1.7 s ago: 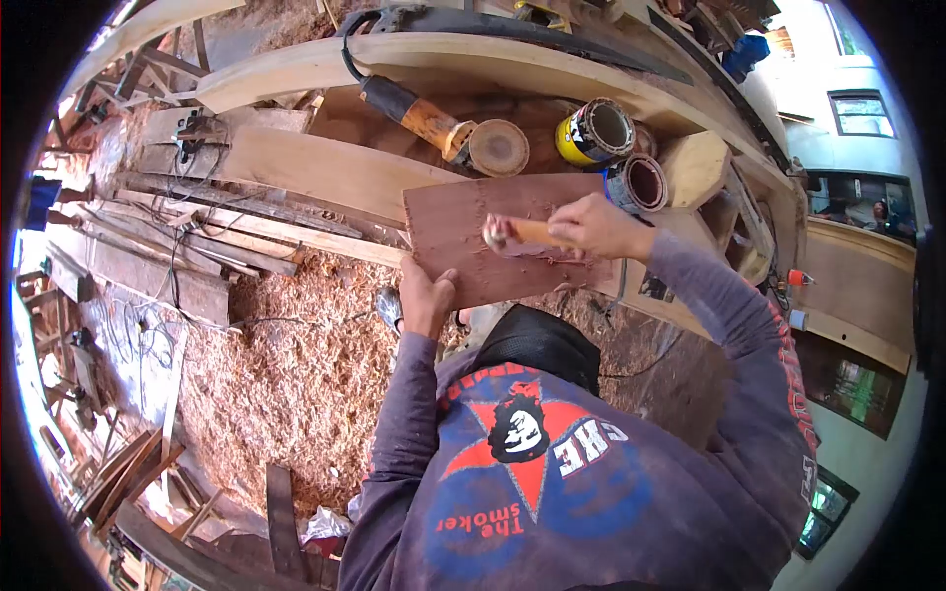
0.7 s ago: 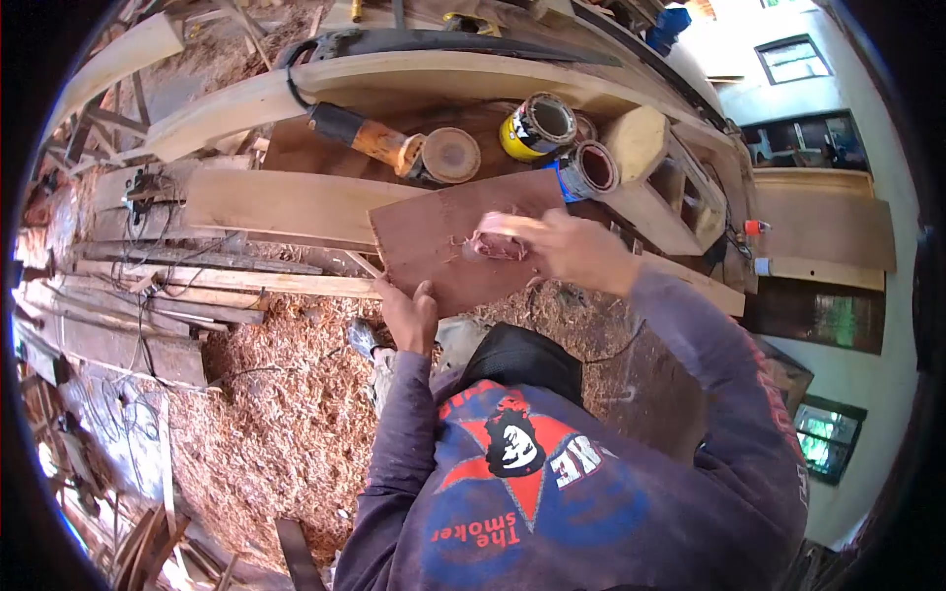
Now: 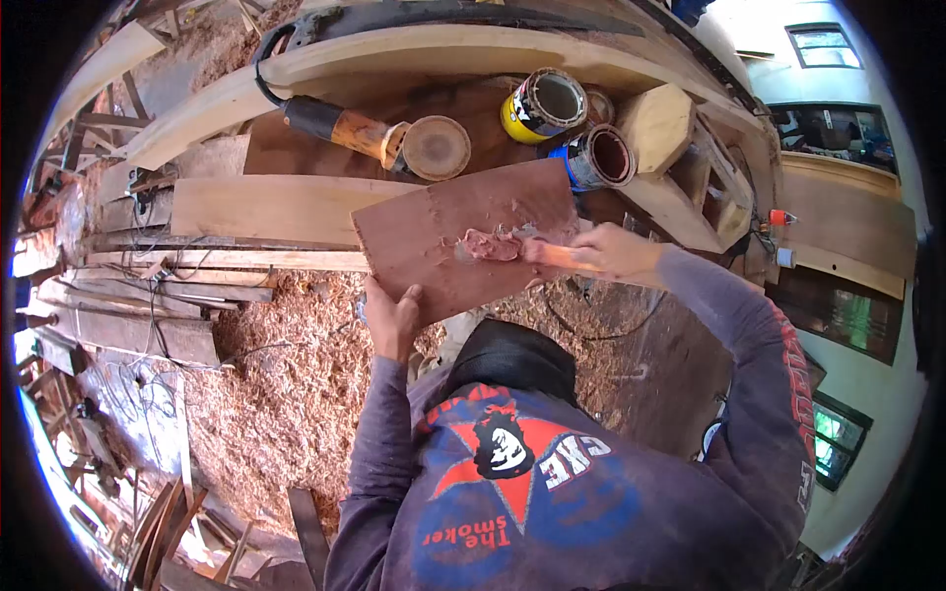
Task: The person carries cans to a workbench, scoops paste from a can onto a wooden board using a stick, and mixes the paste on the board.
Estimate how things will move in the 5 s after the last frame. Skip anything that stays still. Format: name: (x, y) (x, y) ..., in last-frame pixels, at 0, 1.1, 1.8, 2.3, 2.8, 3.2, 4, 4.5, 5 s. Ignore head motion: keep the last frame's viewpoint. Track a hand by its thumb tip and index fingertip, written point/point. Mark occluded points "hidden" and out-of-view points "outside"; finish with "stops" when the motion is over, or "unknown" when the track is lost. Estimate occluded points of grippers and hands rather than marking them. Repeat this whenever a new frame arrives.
flat wooden mixing stick: (584, 260) (562, 272) (594, 263) (507, 246) (576, 269) (584, 258) (569, 281) (535, 252) (578, 263)
right hand: (579, 256)/(582, 260) (546, 277)/(520, 257) (586, 255)/(586, 262) (505, 247)/(506, 243) (559, 279)/(532, 260) (565, 276)/(540, 253) (552, 268)/(551, 281) (535, 266)/(500, 246) (563, 273)/(521, 253)

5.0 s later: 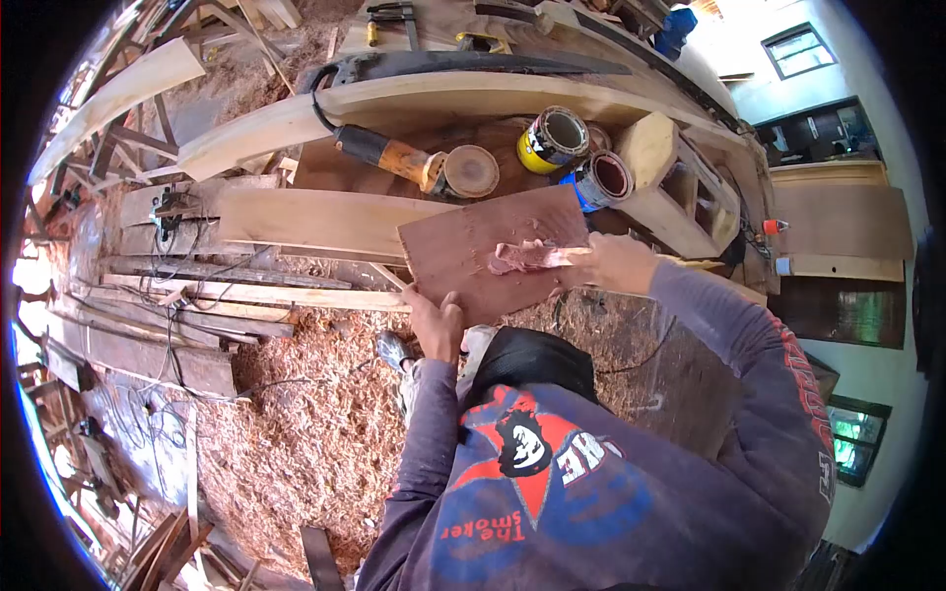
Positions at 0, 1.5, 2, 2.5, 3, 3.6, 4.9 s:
flat wooden mixing stick: (594, 259) (620, 267) (603, 256) (626, 268) (572, 255) (612, 282) (548, 293)
right hand: (582, 269)/(546, 254) (599, 275)/(584, 260) (597, 263)/(565, 251) (620, 270)/(607, 258) (571, 251)/(582, 256) (602, 295)/(568, 276) (544, 284)/(544, 298)

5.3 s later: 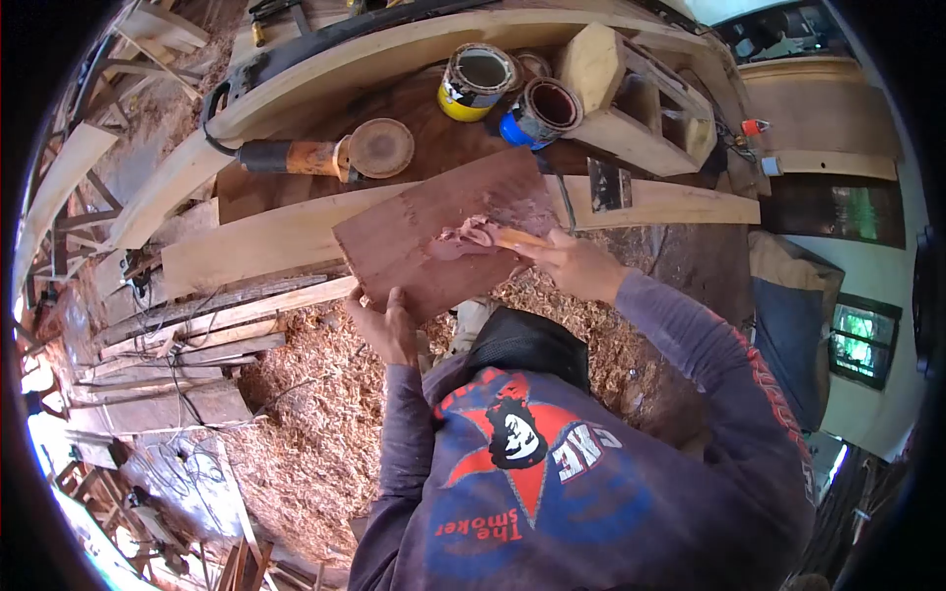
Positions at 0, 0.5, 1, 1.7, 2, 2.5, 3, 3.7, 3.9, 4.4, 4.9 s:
flat wooden mixing stick: (540, 247) (523, 251) (579, 237) (491, 239) (581, 241) (543, 235) (518, 226) (523, 247) (575, 243) (545, 253) (533, 234)
right hand: (546, 269)/(519, 248) (538, 271)/(502, 241) (567, 223)/(570, 240) (494, 240)/(483, 238) (583, 254)/(559, 236) (542, 231)/(544, 238) (517, 242)/(487, 225) (536, 263)/(494, 243) (579, 255)/(554, 239) (528, 238)/(526, 250) (545, 251)/(515, 233)

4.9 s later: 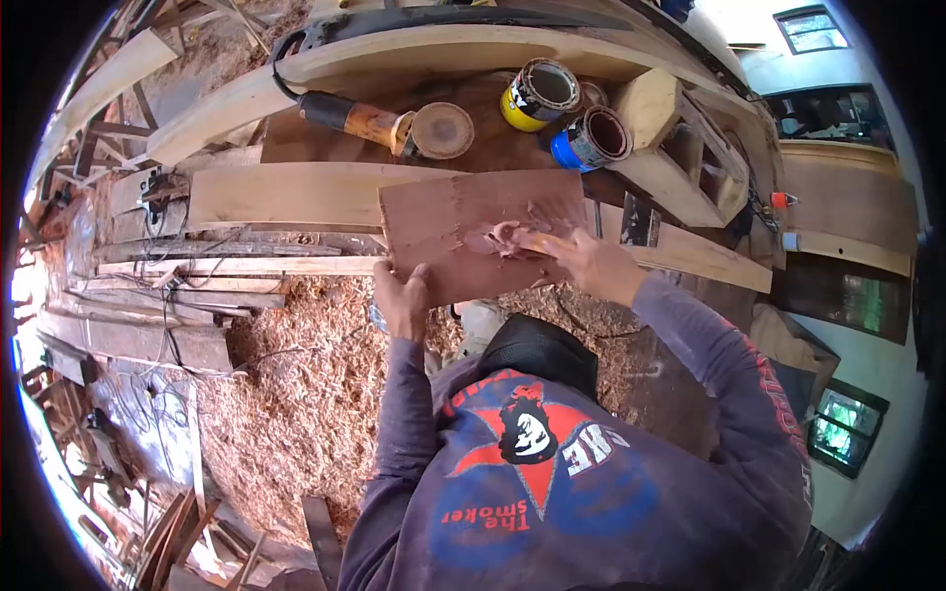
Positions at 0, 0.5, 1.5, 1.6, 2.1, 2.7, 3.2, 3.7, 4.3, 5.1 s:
flat wooden mixing stick: (565, 248) (600, 278) (620, 286) (610, 284) (529, 243) (623, 286) (553, 284) (569, 254) (569, 247) (617, 287)
right hand: (572, 266)/(547, 243) (591, 263)/(589, 277) (609, 279)/(596, 266) (596, 271)/(590, 279) (519, 235)/(514, 235) (607, 272)/(602, 270) (514, 254)/(519, 275) (567, 273)/(549, 248) (542, 227)/(537, 239) (602, 266)/(597, 282)

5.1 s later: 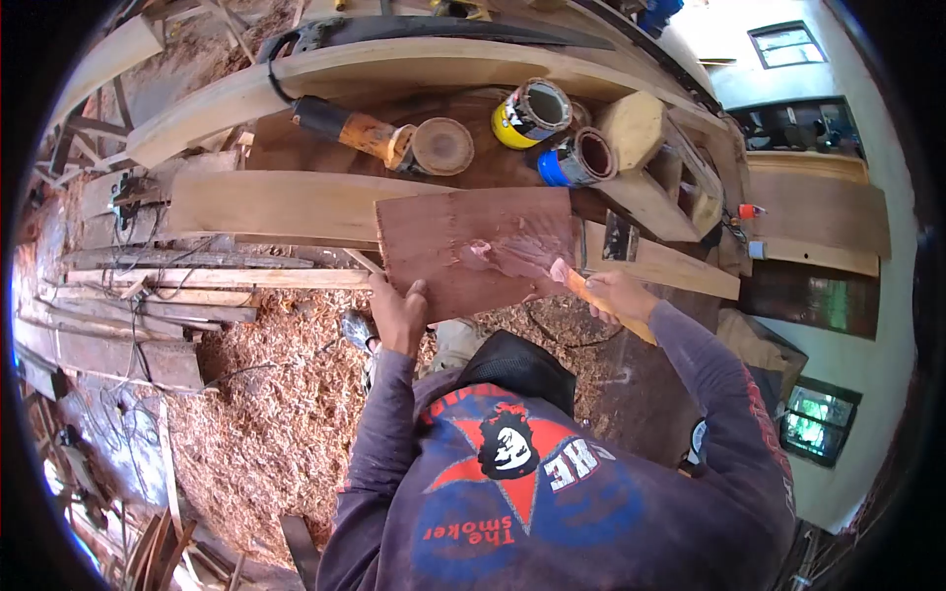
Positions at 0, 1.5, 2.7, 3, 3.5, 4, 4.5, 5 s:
flat wooden mixing stick: (605, 301) (536, 255) (560, 265) (537, 250) (602, 288) (573, 272) (611, 245) (577, 289)
left hand: (418, 282)/(390, 272) (417, 282)/(393, 274) (417, 282)/(395, 268) (412, 280)/(390, 269) (406, 274)/(381, 265) (400, 278)/(380, 265) (384, 276)/(363, 267) (389, 277)/(370, 267)
right hand: (590, 282)/(585, 296) (538, 250)/(539, 252) (559, 258)/(563, 273) (531, 252)/(523, 248) (572, 289)/(565, 264) (563, 276)/(546, 255) (595, 253)/(575, 240) (567, 277)/(573, 286)

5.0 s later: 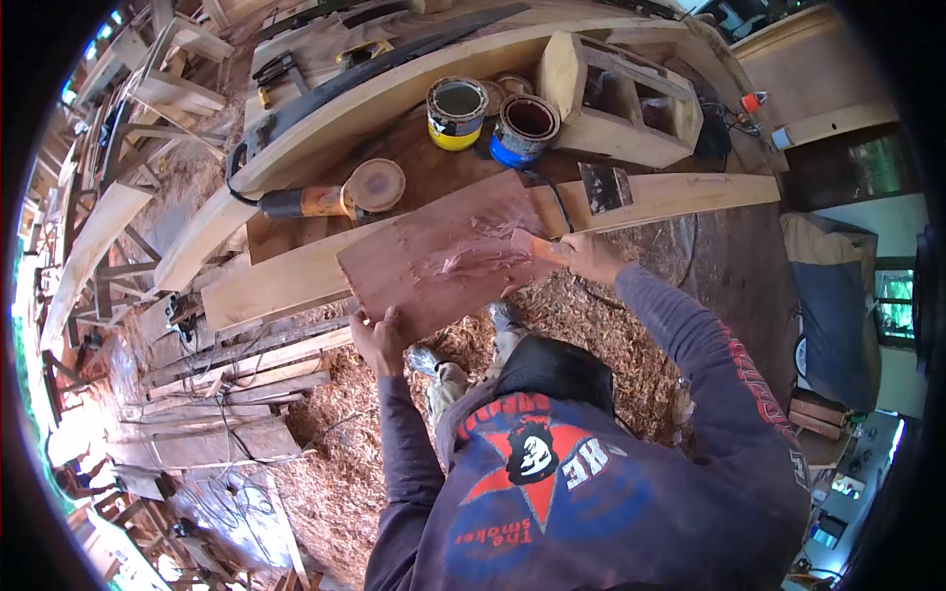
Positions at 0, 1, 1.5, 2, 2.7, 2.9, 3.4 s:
reddish-brown wooden mixing board: (448, 256) (439, 271) (437, 269) (443, 281) (341, 413) (375, 453) (355, 467)
flat wooden mixing stick: (569, 256) (596, 254) (573, 209) (588, 197) (608, 298) (580, 280) (594, 253)
left hand: (387, 309)/(370, 306) (380, 329)/(366, 329) (378, 327)/(363, 328) (376, 355)/(385, 353) (382, 471)/(406, 465) (403, 495)/(422, 484) (397, 497)/(407, 487)
right hand: (550, 248)/(566, 254) (588, 263)/(558, 246) (564, 223)/(536, 215) (597, 209)/(582, 189) (604, 294)/(609, 298) (582, 279)/(584, 280) (594, 263)/(595, 259)

